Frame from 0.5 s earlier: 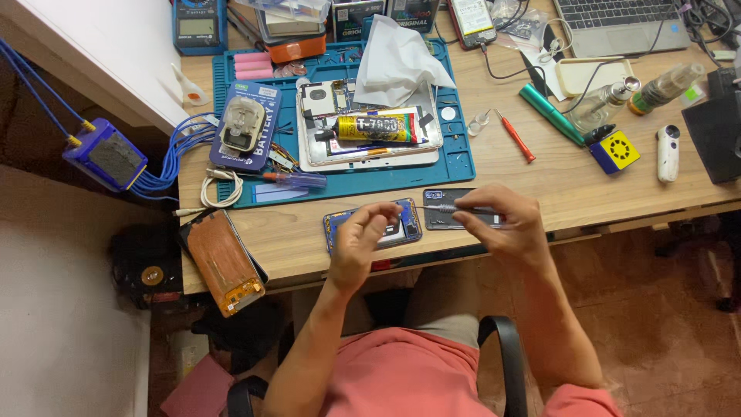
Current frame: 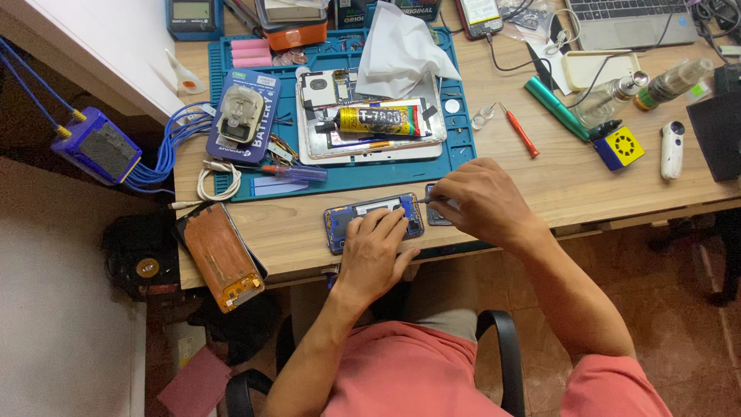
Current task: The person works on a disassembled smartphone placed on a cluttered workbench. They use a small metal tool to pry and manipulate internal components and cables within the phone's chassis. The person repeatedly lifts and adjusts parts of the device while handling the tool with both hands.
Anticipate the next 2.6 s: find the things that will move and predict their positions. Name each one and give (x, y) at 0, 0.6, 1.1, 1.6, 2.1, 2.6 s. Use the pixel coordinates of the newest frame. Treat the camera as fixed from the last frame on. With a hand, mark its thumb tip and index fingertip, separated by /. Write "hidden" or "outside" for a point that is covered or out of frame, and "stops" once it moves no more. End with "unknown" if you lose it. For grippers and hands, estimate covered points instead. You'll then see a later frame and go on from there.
small metal screwdriver: (438, 199) (417, 204) (419, 196) stops
right hand: (434, 199)/(437, 200) (412, 200)/(433, 198) (426, 197)/(426, 195) (419, 197)/(430, 192) (420, 197)/(425, 194) (417, 200)/(423, 188)

